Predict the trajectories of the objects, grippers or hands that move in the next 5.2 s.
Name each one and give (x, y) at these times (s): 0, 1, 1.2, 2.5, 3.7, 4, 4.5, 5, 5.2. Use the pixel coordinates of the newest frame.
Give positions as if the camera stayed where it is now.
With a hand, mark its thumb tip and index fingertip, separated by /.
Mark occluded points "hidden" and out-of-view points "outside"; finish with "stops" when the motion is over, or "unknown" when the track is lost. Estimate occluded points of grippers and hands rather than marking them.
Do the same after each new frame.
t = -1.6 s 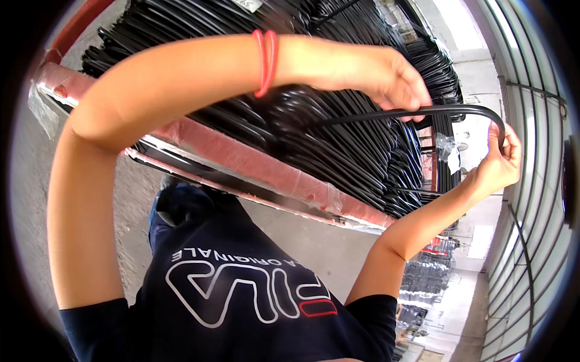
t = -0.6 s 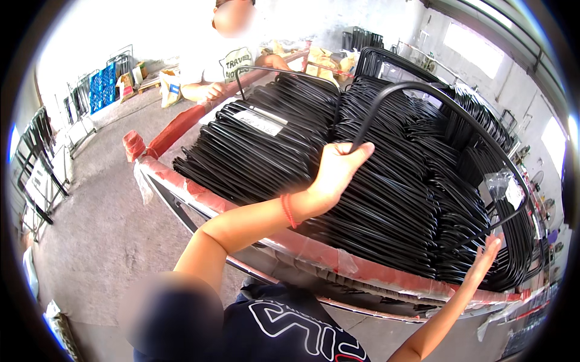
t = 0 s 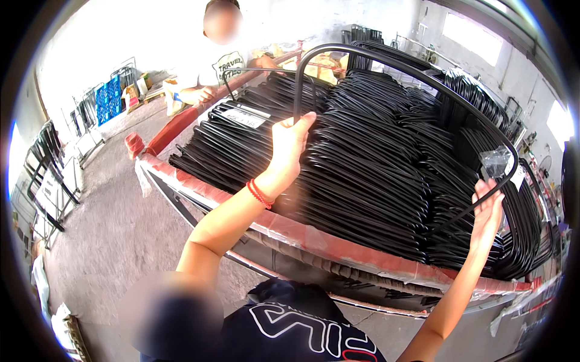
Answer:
black U-shaped metal tube: (424, 78) (429, 82) (431, 84) (467, 101) (485, 112) (474, 100) (466, 94) (456, 88) (448, 85)
right hand: (503, 195)/(490, 181) (498, 193)/(494, 180) (496, 194)/(492, 182) (448, 210)/(441, 212) (447, 208)/(442, 207) (447, 207)/(442, 206) (447, 208)/(443, 203) (448, 211)/(442, 208) (450, 211)/(444, 211)

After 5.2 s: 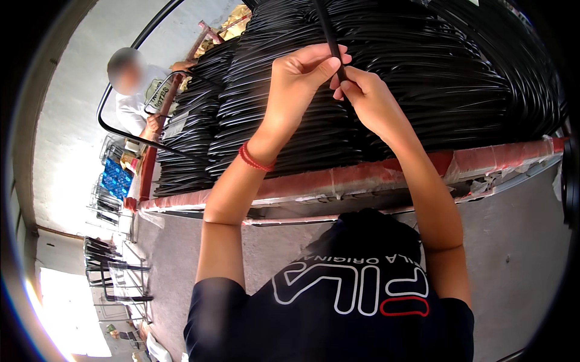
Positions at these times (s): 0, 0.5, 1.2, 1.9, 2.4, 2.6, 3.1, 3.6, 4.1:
black U-shaped metal tube: (148, 32) (133, 45) (362, 15) (366, 11) (367, 1) outside outside outside outside
left hand: (338, 60)/(344, 49) (342, 62)/(352, 54) (346, 60)/(357, 57) (348, 60)/(359, 57) (347, 52)/(357, 56) (348, 52)/(359, 55) (346, 31)/(367, 53) (346, 14)/(373, 24) (340, 71)/(357, 57)
right hand: (345, 83)/(338, 88) (350, 83)/(343, 87) (355, 83)/(346, 87) (356, 81)/(347, 84) (353, 82)/(351, 80) (353, 79)/(350, 83) (358, 79)/(353, 87) (356, 79)/(352, 86) (362, 79)/(356, 82)

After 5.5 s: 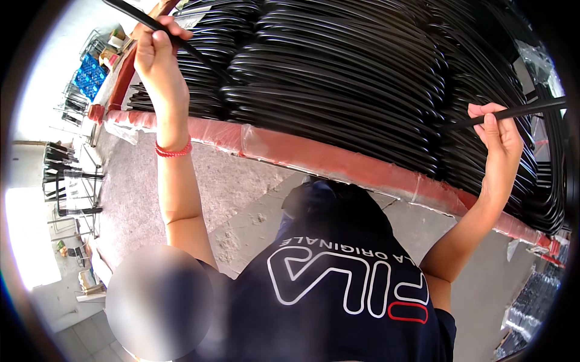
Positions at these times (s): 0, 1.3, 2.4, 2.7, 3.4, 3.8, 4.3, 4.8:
black U-shaped metal tube: (535, 108) (354, 47) (349, 96) (348, 96) hidden hidden hidden hidden
left hand: (161, 31)/(171, 21) (199, 46)/(202, 30) (270, 100)/(276, 88) (270, 99)/(277, 87) (268, 104)/(275, 93) (283, 125)/(290, 111) stops
right hand: (488, 111)/(481, 107) (474, 118)/(480, 92) (423, 139)/(424, 131) (420, 141)/(424, 130) (425, 150)/(428, 143) (421, 153)/(422, 148) (419, 158)/(424, 151) (443, 178)/(446, 159)

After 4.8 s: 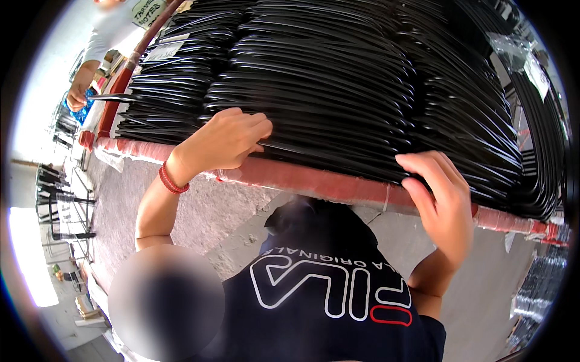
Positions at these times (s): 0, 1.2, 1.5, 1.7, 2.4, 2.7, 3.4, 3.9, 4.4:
black U-shaped metal tube: hidden (325, 143) (326, 145) (334, 134) (447, 36) outside outside outside outside
left hand: (258, 148)/(260, 136) (254, 146)/(254, 135) (243, 136)/(242, 123) (226, 127)/(225, 113) (118, 55)/(113, 41) (103, 48)/(98, 34) (97, 45)/(92, 32) (123, 30)/(106, 28) (163, 96)/(179, 84)
right hand: (410, 185)/(410, 167) (388, 205)/(390, 193) (411, 177)/(413, 164) (436, 188)/(434, 178) (507, 180)/(507, 162) unknown

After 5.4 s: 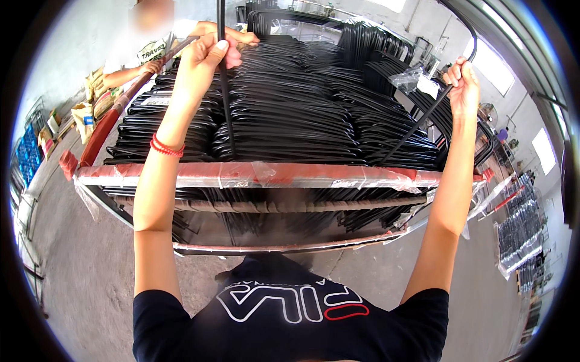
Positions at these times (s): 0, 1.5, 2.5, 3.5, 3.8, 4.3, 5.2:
black U-shaped metal tube: (458, 14) outside outside outside outside outside outside
left hand: (227, 39)/(238, 41) (214, 12)/(227, 11) (225, 64)/(238, 61) (230, 80)/(242, 90) stops
right hand: (469, 62)/(457, 60) (445, 99)/(429, 103) (445, 98)/(430, 100) (446, 102)/(432, 102) (447, 102)/(431, 102) (447, 103)/(431, 101) (408, 139)/(402, 134)

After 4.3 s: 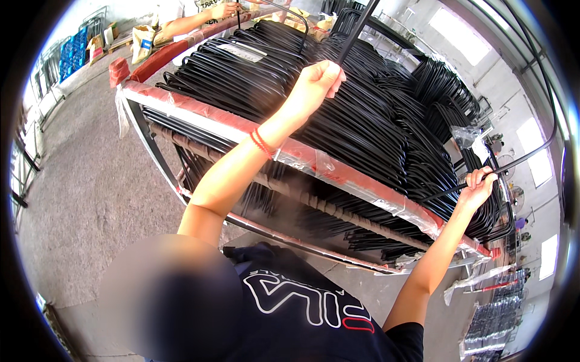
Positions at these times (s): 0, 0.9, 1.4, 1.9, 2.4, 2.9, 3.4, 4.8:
black U-shaped metal tube: hidden (516, 24) (506, 15) (512, 158) (489, 168) (480, 180) (315, 108) (468, 187)
left hand: (338, 66)/(344, 81) (340, 66)/(343, 82) (342, 68)/(347, 84) (332, 59)/(339, 70) (345, 33)/(349, 49) (345, 35)/(349, 49) (327, 50)/(331, 58) (328, 63)/(335, 60)
right hand: (497, 176)/(485, 167) (450, 191)/(447, 184) (447, 191)/(443, 187) (449, 185)/(445, 181) (463, 177)/(460, 172) (461, 182)/(459, 177) (452, 183)/(446, 181) (443, 189)/(442, 184)

